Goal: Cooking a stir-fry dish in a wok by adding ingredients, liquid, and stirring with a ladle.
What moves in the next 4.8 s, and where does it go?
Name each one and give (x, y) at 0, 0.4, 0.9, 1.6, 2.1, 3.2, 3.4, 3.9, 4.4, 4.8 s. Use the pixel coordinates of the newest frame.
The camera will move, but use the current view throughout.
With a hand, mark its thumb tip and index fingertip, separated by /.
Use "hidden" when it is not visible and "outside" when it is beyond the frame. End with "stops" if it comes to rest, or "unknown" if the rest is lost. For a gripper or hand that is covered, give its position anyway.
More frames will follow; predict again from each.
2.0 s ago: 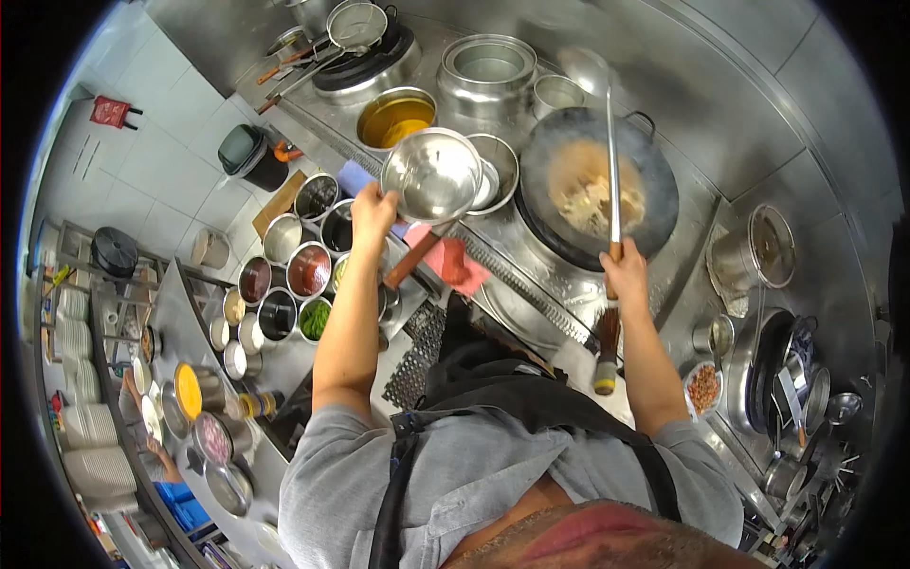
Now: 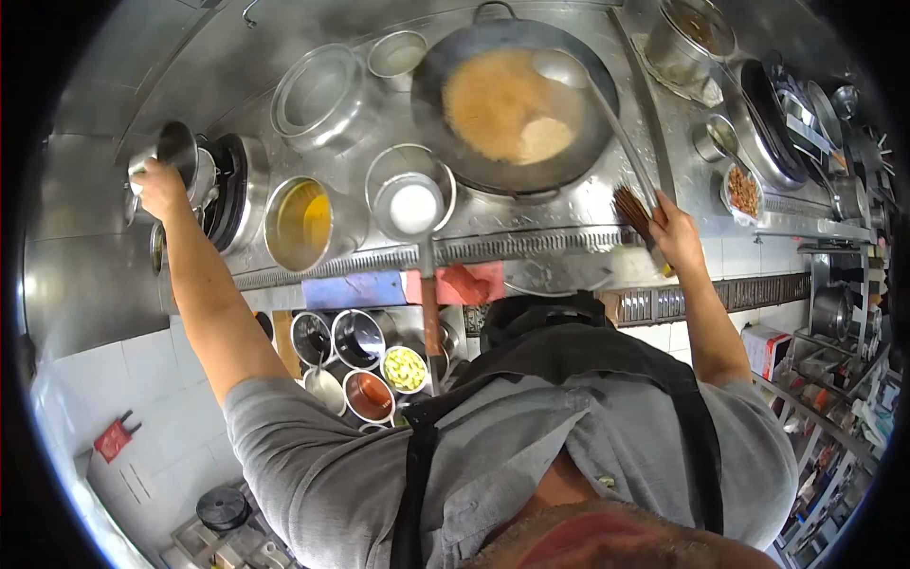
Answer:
long steel ladle with wooden handle: (620, 135) (609, 119) (595, 115) (585, 106) (570, 122) (583, 142) stops
small steel pot: (173, 154) (452, 177) (619, 232) (592, 213) stops
left hand: (158, 161)/(153, 165) (407, 197)/(401, 186) (591, 202)/(586, 221) (449, 225)/(445, 220) (415, 204)/(401, 198) (398, 216)/(392, 210) stops
right hand: (656, 220)/(659, 191) (655, 188)/(659, 150) (633, 195)/(637, 186) (636, 172)/(633, 147) (618, 206)/(613, 170) (622, 303)/(621, 306) (611, 289)/(611, 291) (608, 289)/(610, 283) stops

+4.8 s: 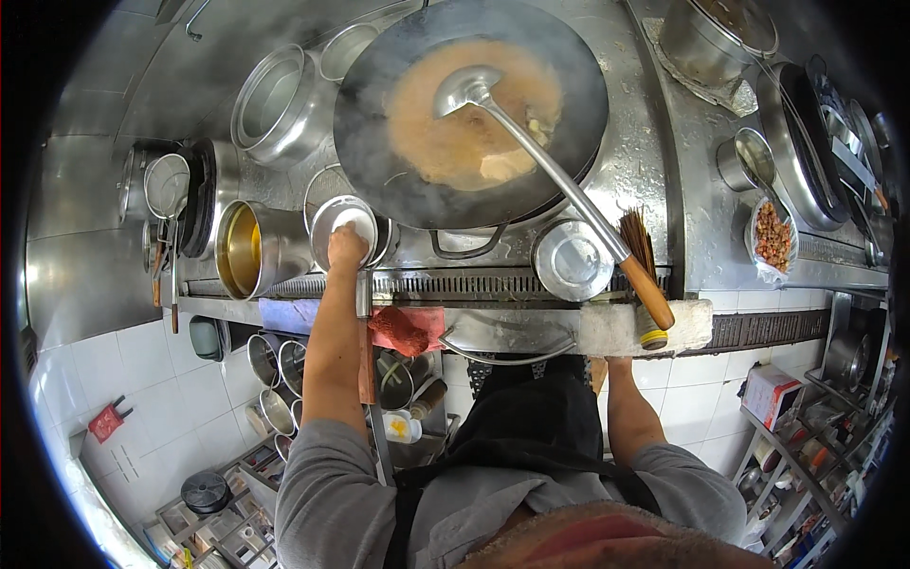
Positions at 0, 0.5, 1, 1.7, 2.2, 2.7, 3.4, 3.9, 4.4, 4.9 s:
long steel ladle with wooden handle: (555, 171) (555, 171) (555, 171) (555, 171) (555, 171) (527, 161) (569, 199) (552, 149) (557, 177) (551, 155)
steel bowl of white slurry: (344, 229) (344, 229) (344, 229) (344, 229) (344, 229) (344, 229) (349, 234) (286, 196) (328, 106) (359, 69)
left hand: (358, 234)/(352, 225) (346, 237)/(340, 233) (361, 230)/(355, 218) (301, 159)/(294, 153) (297, 87)/(303, 89) (278, 167)/(273, 170) (344, 257)/(331, 256) (279, 221)/(265, 212) (295, 126)/(280, 113) (321, 82)/(308, 69)
right hand: (602, 330)/(608, 320) (610, 349)/(613, 349) (634, 392)/(641, 384) (637, 396)/(650, 392) (610, 412)/(624, 414) (628, 288)/(639, 269) (605, 283)/(600, 253) (588, 239)/(587, 206) (591, 270)/(595, 230) (585, 253)/(583, 214)

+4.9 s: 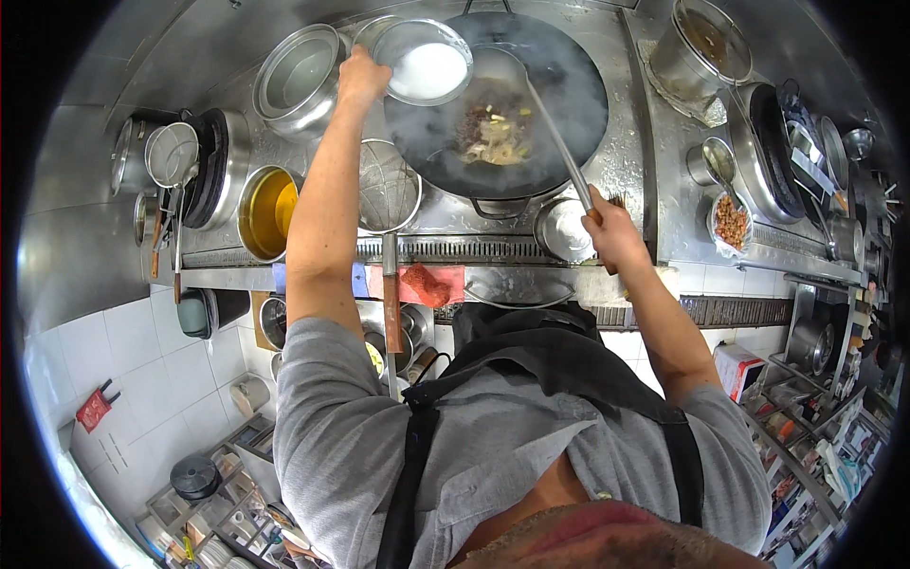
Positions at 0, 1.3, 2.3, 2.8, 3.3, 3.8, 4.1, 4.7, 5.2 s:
steel bowl of white slurry: (421, 63) (440, 46) (442, 45) (441, 45) (443, 47) (443, 45) (444, 45) (439, 45) (446, 44)
left hand: (377, 67)/(362, 53) (390, 47)/(376, 28) (389, 45)/(372, 24) (391, 45)/(375, 27) (394, 44)/(378, 27) (390, 43)/(374, 26) (391, 44)/(376, 26) (389, 42)/(374, 25) (395, 40)/(381, 21)

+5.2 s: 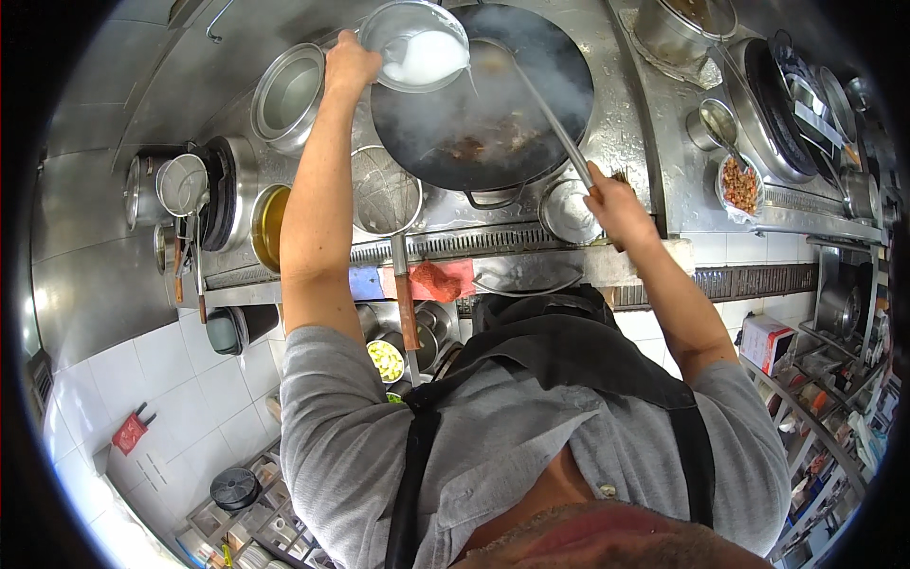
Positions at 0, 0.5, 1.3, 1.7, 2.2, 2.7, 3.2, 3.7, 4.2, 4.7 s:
long steel ladle with wooden handle: (560, 134) (550, 144) (552, 143) (551, 143) (553, 141) (553, 133) (552, 140) (554, 129) (536, 137) (617, 149)
steel bowl of white slurry: (414, 47) (411, 49) (412, 49) (409, 48) (411, 48) (410, 47) (410, 47) (360, 130) (367, 215) (377, 208)
left hand: (367, 52)/(351, 36) (369, 55)/(351, 39) (365, 53)/(347, 36) (364, 53)/(347, 37) (363, 52)/(346, 35) (368, 52)/(349, 34) (363, 56)/(344, 41) (339, 160)/(330, 152) (365, 238)/(352, 237) (372, 235)/(368, 249)
right hand: (588, 202)/(586, 173) (589, 208)/(586, 182) (587, 201)/(587, 170) (589, 204)/(585, 179) (585, 200)/(584, 170) (587, 199)/(586, 165) (587, 203)/(587, 176) (582, 200)/(587, 168) (574, 203)/(575, 176) (696, 214)/(682, 180)

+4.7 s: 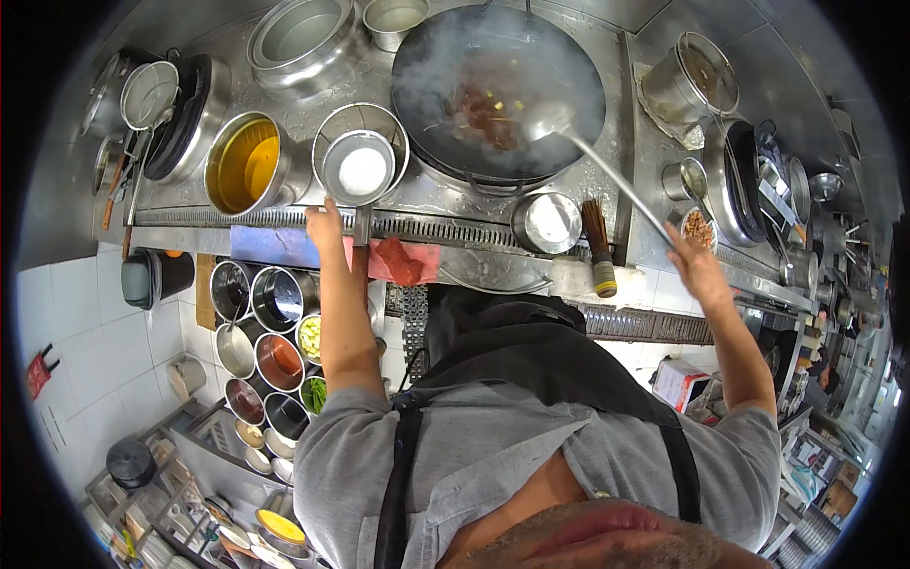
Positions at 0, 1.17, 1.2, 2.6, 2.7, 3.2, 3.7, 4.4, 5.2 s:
long steel ladle with wooden handle: (614, 176) (555, 148) (556, 139) (617, 184) (591, 175) (607, 141) (566, 171) (617, 181) (625, 177)
crumpled red cloth: (397, 260) (470, 176) (476, 178) (476, 184) (461, 175) (460, 175) (467, 175) (469, 179) (476, 181)
left hand: (335, 198)/(324, 212) (464, 149)/(469, 157) (467, 151)/(472, 158) (475, 169)/(475, 162) (474, 168)/(474, 160) (468, 166)/(465, 156) (474, 165)/(471, 155) stops
right hand: (670, 249)/(666, 217) (589, 204)/(586, 175) (587, 198)/(585, 169) (670, 247)/(666, 215) (643, 238)/(640, 209) (636, 201)/(638, 176) (608, 229)/(605, 199) (667, 240)/(662, 209) (672, 238)/(667, 209)

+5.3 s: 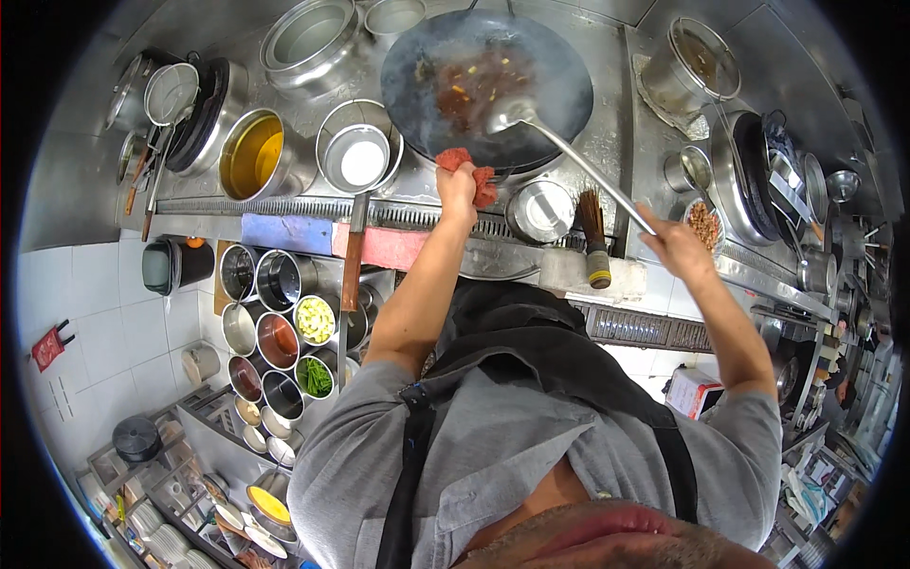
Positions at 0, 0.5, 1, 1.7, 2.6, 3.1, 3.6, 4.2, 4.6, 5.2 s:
long steel ladle with wooden handle: (589, 168) (568, 105) (526, 143) (598, 80) (535, 132) (571, 119) (541, 124) (544, 126) (545, 121) (545, 139)
steel bowl of white slurry: (357, 158) (357, 158) (357, 158) (357, 158) (362, 158) (355, 149) (346, 101) (411, 41) (435, 26) (443, 18)
crumpled red cloth: (468, 174) (418, 198) (387, 228) (394, 239) stops
left hand: (471, 159)/(468, 149) (418, 179)/(409, 180) (404, 235)/(371, 223) (387, 210)/(360, 212) (346, 183)/(341, 183) (333, 177)/(324, 171) (311, 117)/(301, 109) (367, 42)/(357, 29) (392, 23)/(380, 6) (401, 13)/outside
right hand: (644, 231)/(639, 201) (584, 160)/(591, 138) (566, 182)/(552, 180) (625, 166)/(628, 127) (563, 205)/(556, 184) (580, 194)/(589, 163) (555, 192)/(555, 164) (563, 183)/(557, 165) (561, 182)/(559, 160) (561, 191)/(557, 167)

